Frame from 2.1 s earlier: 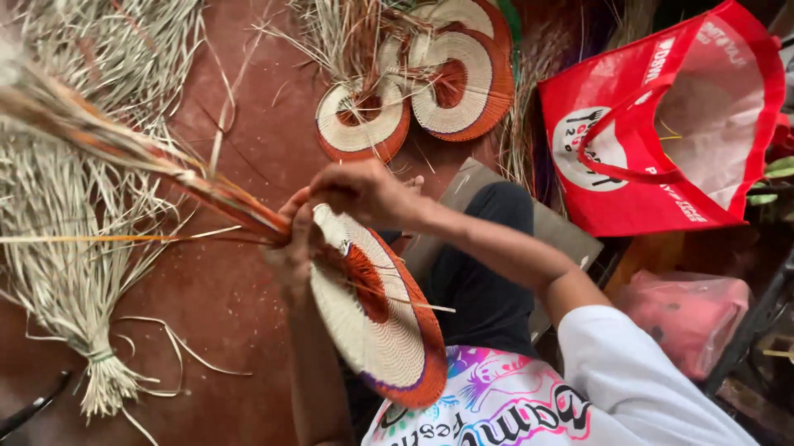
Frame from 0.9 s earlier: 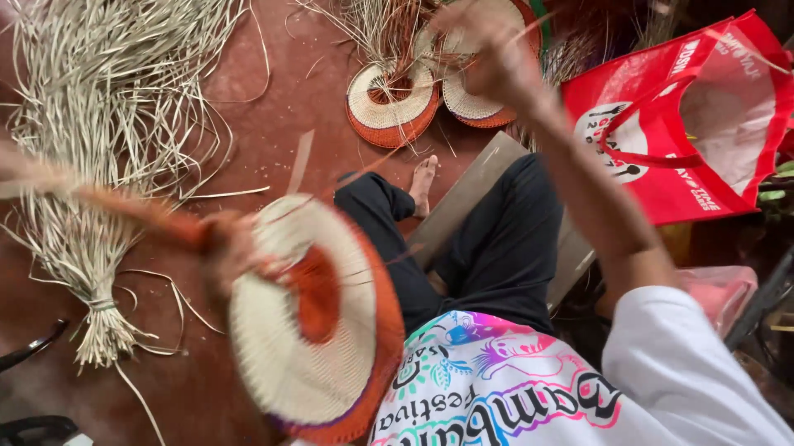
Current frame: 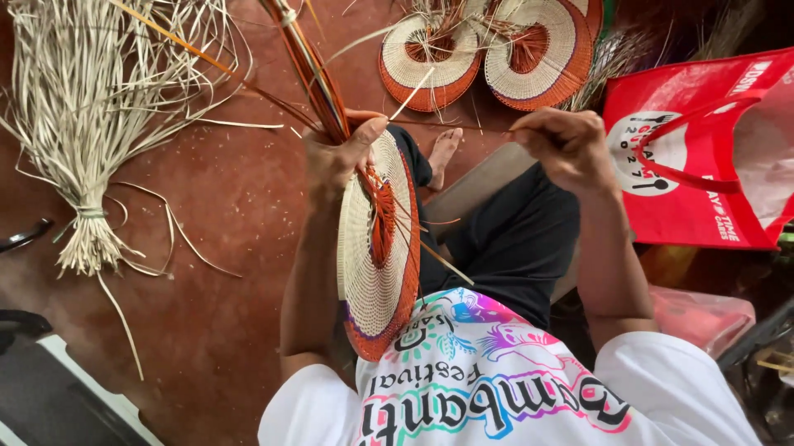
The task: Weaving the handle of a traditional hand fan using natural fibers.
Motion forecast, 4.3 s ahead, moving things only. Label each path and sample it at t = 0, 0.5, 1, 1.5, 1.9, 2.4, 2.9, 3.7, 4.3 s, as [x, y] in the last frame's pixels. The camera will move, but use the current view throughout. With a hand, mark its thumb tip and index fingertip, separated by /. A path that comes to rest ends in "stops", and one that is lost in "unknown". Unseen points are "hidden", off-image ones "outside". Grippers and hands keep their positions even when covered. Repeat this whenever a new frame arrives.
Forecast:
cream and orange woven fan with long fiber handle: [380, 227] [370, 226] [394, 223] [403, 227] [405, 230] [352, 229] [356, 235] [383, 215] [386, 222]
left hand: [383, 124]/[377, 116] [354, 123]/[351, 115] [415, 120]/[415, 113] [440, 122]/[437, 113] [440, 129]/[435, 123] [313, 135]/[316, 129] [341, 128]/[343, 119] [352, 92]/[358, 95] [348, 119]/[351, 116]
right hand: [516, 132]/[512, 136] [579, 120]/[580, 113] [528, 102]/[529, 79] [449, 135]/[445, 121] [453, 123]/[448, 122] [643, 47]/[638, 57] [583, 36]/[593, 36] [394, 80]/[383, 82] [368, 116]/[365, 113]

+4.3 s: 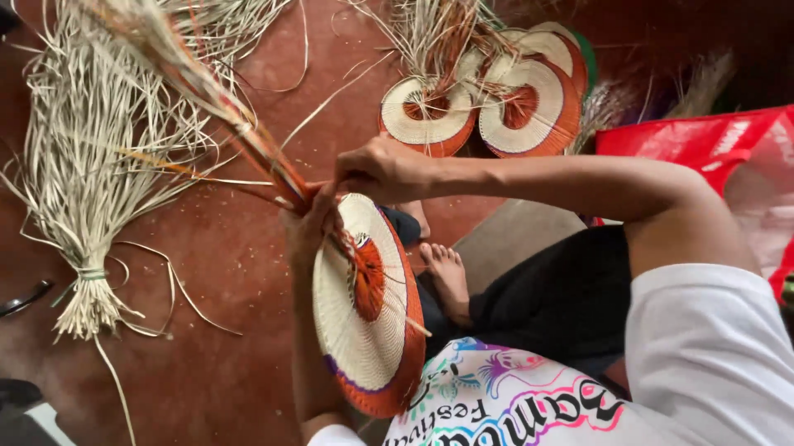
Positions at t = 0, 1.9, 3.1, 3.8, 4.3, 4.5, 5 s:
cream and orange woven fan with long fiber handle: [366, 282] [414, 255] [427, 252] [431, 260] [433, 261] [436, 261] [447, 266]
left hand: [329, 189]/[332, 185] [395, 161]/[405, 160] [418, 217]/[429, 182] [414, 197]/[435, 190] [426, 203]/[438, 202] [429, 206]/[443, 193] [442, 234]/[439, 223]

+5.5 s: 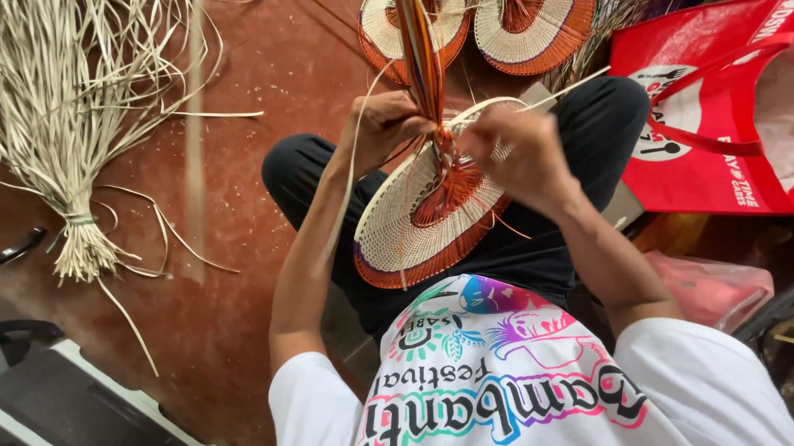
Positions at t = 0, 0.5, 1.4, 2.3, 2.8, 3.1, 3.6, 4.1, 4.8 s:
cream and orange woven fan with long fiber handle: [447, 192] [453, 196] [434, 193] [436, 194] [438, 194] [446, 191] [478, 151] [473, 150] [456, 158]
left hand: [432, 128]/[425, 129] [446, 134]/[435, 133] [425, 124]/[391, 151] [428, 121]/[398, 151] [434, 124]/[415, 135] [441, 130]/[412, 143] [454, 80]/[447, 78] [452, 89]/[455, 86] [442, 95]/[438, 91]
right hand: [466, 134]/[472, 139] [469, 123]/[444, 114] [418, 221]/[419, 206] [437, 149]/[442, 147] [438, 171]/[444, 169] [448, 124]/[429, 114] [525, 29]/[517, 30] [485, 13]/[490, 11] [443, 151]/[449, 125]

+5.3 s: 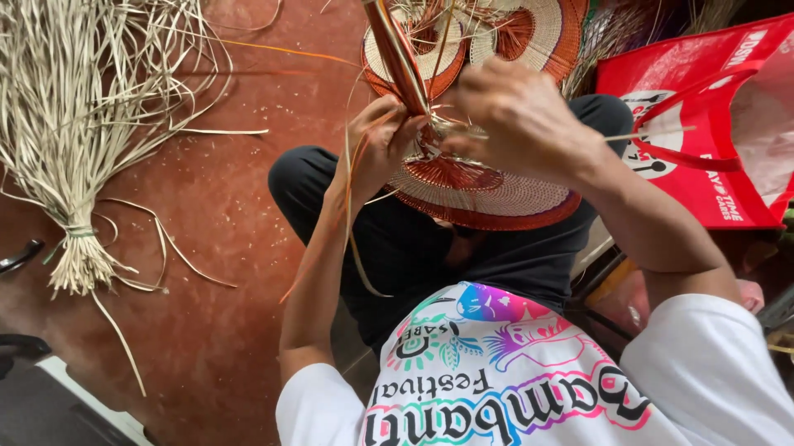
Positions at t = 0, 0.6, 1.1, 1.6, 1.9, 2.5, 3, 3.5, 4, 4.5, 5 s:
cream and orange woven fan with long fiber handle: [457, 170] [449, 188] [444, 196] [445, 194] [433, 175] [437, 201] [436, 205] [423, 212] [419, 197] [446, 202] [446, 195]
left hand: [427, 121]/[425, 116] [407, 145]/[407, 140] [402, 154]/[393, 148] [399, 151]/[390, 151] [387, 137]/[386, 142] [397, 148]/[380, 156] [387, 160]/[380, 163] [380, 160]/[363, 165] [392, 147]/[392, 150] [425, 152]/[417, 150] [422, 136]/[419, 135]
right hand: [448, 132]/[451, 104] [418, 117]/[398, 140] [397, 118]/[391, 107] [395, 109]/[391, 95] [403, 264]/[424, 261] [429, 166]/[426, 176] [397, 149]/[383, 150] [396, 167]/[393, 152] [464, 137]/[408, 154] [444, 153]/[437, 134] [429, 205]/[421, 203]

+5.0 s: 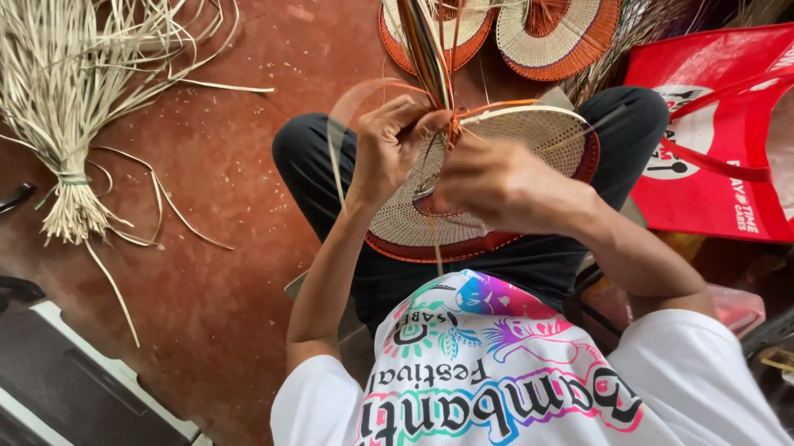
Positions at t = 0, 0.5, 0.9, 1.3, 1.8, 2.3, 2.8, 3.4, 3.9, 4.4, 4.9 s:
cream and orange woven fan with long fiber handle: [469, 186] [492, 185] [504, 184] [494, 181] [491, 192] [490, 202] [476, 215] [468, 204] [459, 199] [453, 199] [445, 188]
left hand: [450, 120]/[446, 118] [490, 136]/[472, 121] [478, 113]/[486, 98] [463, 110]/[463, 111] [454, 131]/[456, 120] [448, 140]/[455, 128] [435, 130]/[440, 118] [433, 138]/[423, 134] [407, 141]/[407, 144] [410, 122]/[409, 123] [407, 122]/[411, 104]
right hand: [452, 196]/[444, 193] [533, 130]/[534, 128] [528, 76]/[528, 36] [459, 134]/[467, 145] [490, 139]/[487, 137] [451, 99]/[448, 59] [426, 222]/[436, 212] [429, 135]/[412, 121] [398, 109]/[381, 101] [412, 116]/[411, 118] [438, 135]/[438, 136]

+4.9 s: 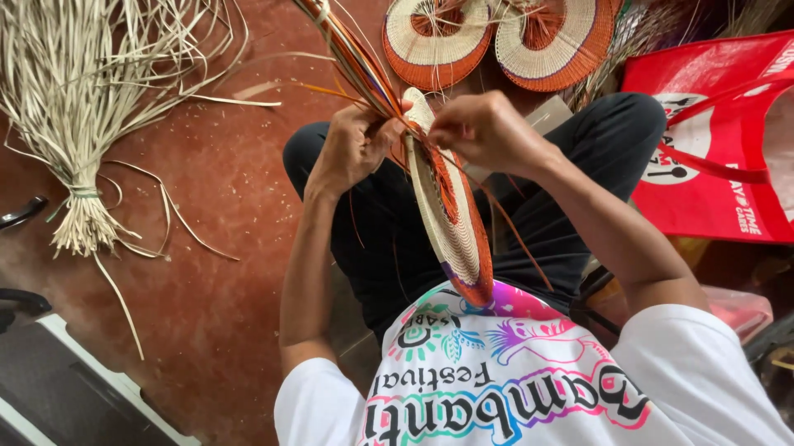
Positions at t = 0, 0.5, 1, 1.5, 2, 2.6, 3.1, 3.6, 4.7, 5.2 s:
cream and orange woven fan with long fiber handle: [443, 190] [450, 178] [485, 195] [484, 203] [487, 203] [499, 211] [477, 193] [461, 194] [458, 204] [463, 199]
left hand: [404, 126]/[408, 109] [404, 122]/[419, 112] [454, 139]/[459, 97] [448, 147]/[452, 128] [448, 149]/[454, 129] [477, 160]/[479, 148] [439, 130]/[445, 118] [429, 116]/[435, 113] [440, 126]/[438, 141] [456, 114]/[445, 130]
right hand: [435, 138]/[435, 139] [457, 88]/[442, 91] [492, 113]/[467, 96] [480, 136]/[470, 122] [496, 124]/[481, 121] [407, 99]/[403, 85] [434, 85]/[435, 86] [439, 97]/[433, 75] [462, 36]/[459, 41] [481, 157]/[473, 144]

